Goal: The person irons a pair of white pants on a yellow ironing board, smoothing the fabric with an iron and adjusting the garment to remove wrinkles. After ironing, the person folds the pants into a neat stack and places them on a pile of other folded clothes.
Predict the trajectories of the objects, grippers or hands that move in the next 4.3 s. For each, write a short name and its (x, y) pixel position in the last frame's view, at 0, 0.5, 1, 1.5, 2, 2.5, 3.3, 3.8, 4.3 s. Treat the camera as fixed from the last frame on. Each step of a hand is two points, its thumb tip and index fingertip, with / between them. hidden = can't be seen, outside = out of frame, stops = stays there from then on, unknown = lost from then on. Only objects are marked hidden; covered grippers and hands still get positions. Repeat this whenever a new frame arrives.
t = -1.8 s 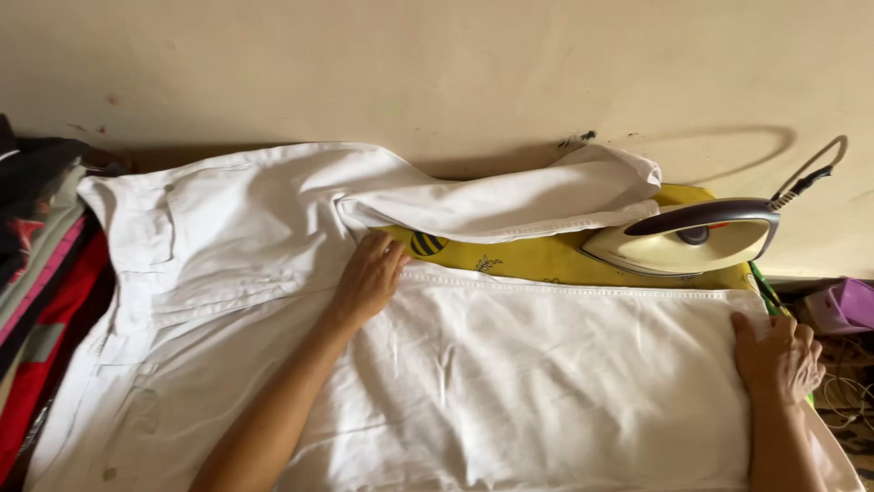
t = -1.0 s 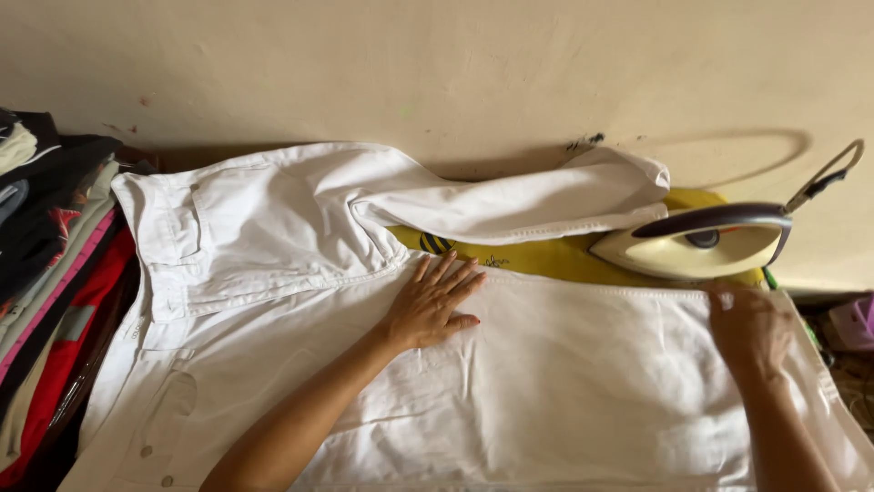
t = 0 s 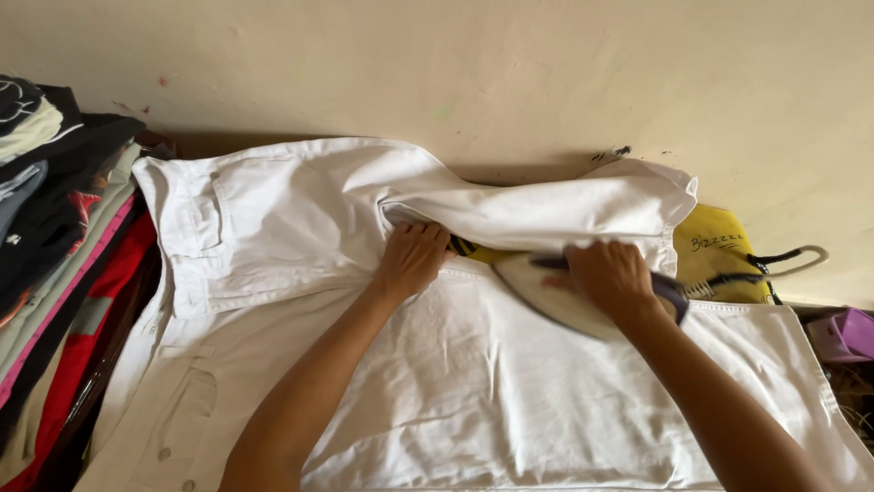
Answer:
cream and purple clothes iron: (590, 291) (591, 288) (514, 281) (532, 334) (680, 480) (502, 474) (417, 321) (530, 288) (351, 324)
left hand: (450, 255)/(441, 243) (445, 241)/(438, 235) (416, 241)/(415, 234) (428, 328)/(430, 321) outside/(353, 482) outside/(287, 485) outside outside (237, 380)/(170, 343)
right hand: (550, 283)/(575, 260) (551, 276)/(584, 261) (471, 273)/(501, 252) (477, 343)/(512, 313) (655, 490)/(683, 466) outside/(472, 487) (366, 328)/(387, 304) (476, 274)/(515, 259) (303, 322)/(308, 291)

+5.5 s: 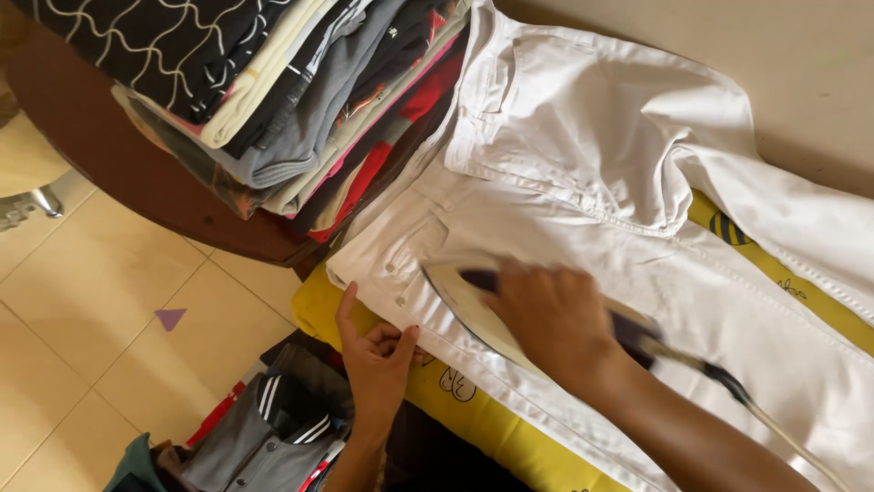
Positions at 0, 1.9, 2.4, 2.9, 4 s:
cream and purple clothes iron: (533, 314) outside outside outside outside
right hand: (481, 298)/(514, 278) outside outside outside outside

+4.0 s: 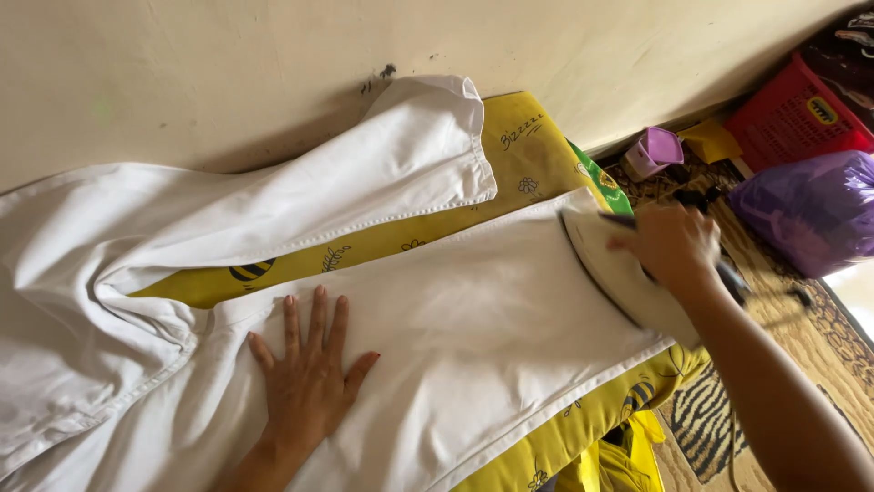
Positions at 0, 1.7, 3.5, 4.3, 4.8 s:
white pants: (239, 348) (239, 348) (312, 402) (346, 407) (333, 406)
cream and purple clothes iron: (645, 269) (601, 205) (571, 161) stops
left hand: (374, 357)/(341, 301) outside/(247, 490) unknown
right hand: (602, 246)/(641, 234) (567, 202)/(594, 176) (683, 297)/(702, 291) (581, 190)/(597, 200) (603, 188)/(611, 199)

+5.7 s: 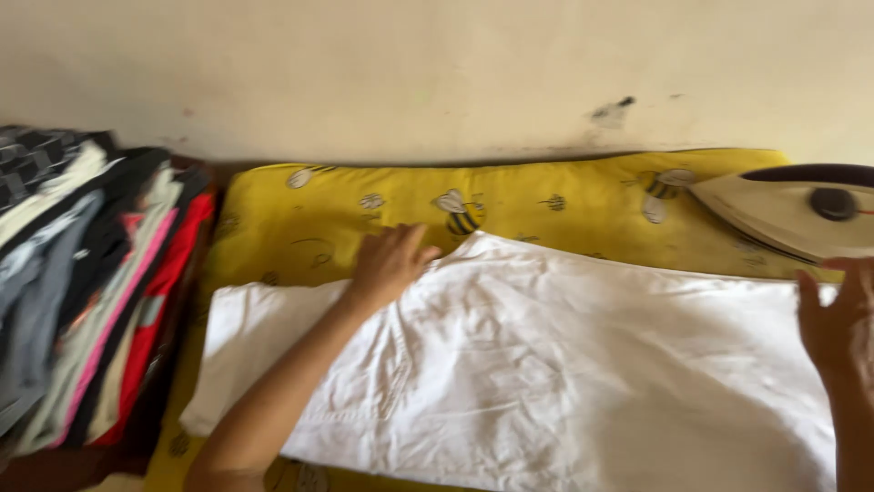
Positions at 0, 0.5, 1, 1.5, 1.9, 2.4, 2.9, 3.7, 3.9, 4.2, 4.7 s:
white pants: (505, 362) (489, 338) (476, 332) (420, 363) (435, 344) (465, 325) (483, 331) (454, 332) (483, 336) (505, 348) (551, 350)
left hand: (432, 252)/(414, 239) (258, 274)/(246, 294) (213, 395)/(193, 411) (208, 355)/(206, 344) (279, 294)/(284, 284) (229, 301)/(228, 296) (234, 284)/(227, 290) (274, 374)/(287, 349) (244, 410)/(301, 384) (318, 366)/(339, 336) (498, 218)/(486, 222)
right hand: (768, 263)/(784, 257) (463, 231)/(488, 229) (294, 426)/(297, 377) (302, 265)/(313, 264) (282, 246)/(276, 235) (329, 351)/(310, 321) (459, 216)/(485, 222) (505, 407)/(489, 408) (509, 466)/(484, 450) (761, 359)/(758, 344) outside

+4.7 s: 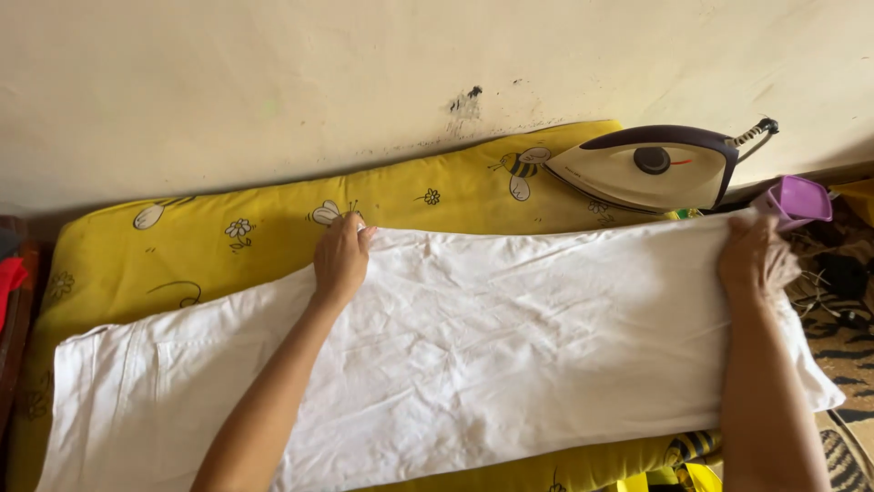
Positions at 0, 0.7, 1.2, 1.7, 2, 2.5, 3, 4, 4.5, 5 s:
white pants: (444, 348) (405, 353) (388, 354) (374, 363) (378, 362) (367, 349) (358, 346) (330, 367) (330, 362) (278, 343)
cream and purple clothes iron: (649, 168) (644, 173) (508, 338) (474, 308) (474, 295) (474, 295) (474, 295) (390, 275) (430, 291) (413, 363)
left hand: (370, 228)/(359, 234) (372, 230)/(356, 239) (374, 225)/(357, 229) (367, 227)/(352, 226) (370, 223)/(352, 223) (369, 220)/(349, 224) (363, 220)/(346, 223) (260, 279)/(253, 288) (257, 281)/(247, 289) (205, 333)/(185, 328)
right hand: (741, 217)/(757, 227) (592, 168)/(610, 132) (461, 360)/(473, 317) (434, 324)/(449, 290) (549, 196)/(533, 173) (713, 212)/(704, 197) (636, 53)/(618, 56) (355, 265)/(391, 240) (400, 280)/(430, 252) (393, 366)/(420, 328)

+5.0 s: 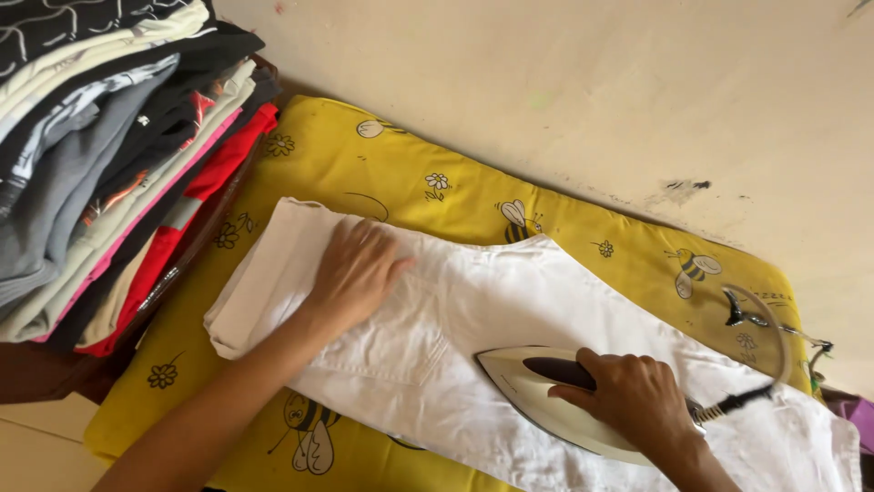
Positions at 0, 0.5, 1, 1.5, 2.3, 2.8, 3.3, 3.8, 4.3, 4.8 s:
white pants: (498, 328) (498, 328) (498, 328) (496, 326) (512, 348) stops
cream and purple clothes iron: (580, 396) (478, 361) (392, 311) (392, 384) (443, 250) outside (497, 417) (611, 370) outside (603, 326)
left hand: (411, 265)/(389, 249) (356, 284)/(359, 243) (256, 294)/(219, 258) (236, 326)/(212, 292) (390, 381)/(332, 318) (386, 380)/(336, 320) (375, 377)/(337, 322) (374, 373)/(338, 319) (288, 290)/(240, 273) (282, 258)/(248, 241)
right hand: (552, 387)/(589, 367) (448, 356)/(481, 335) (366, 308)/(394, 274) (360, 381)/(397, 358) (406, 244)/(448, 222) outside (462, 427)/(498, 410) (576, 358)/(620, 345) outside (597, 305)/(613, 303)

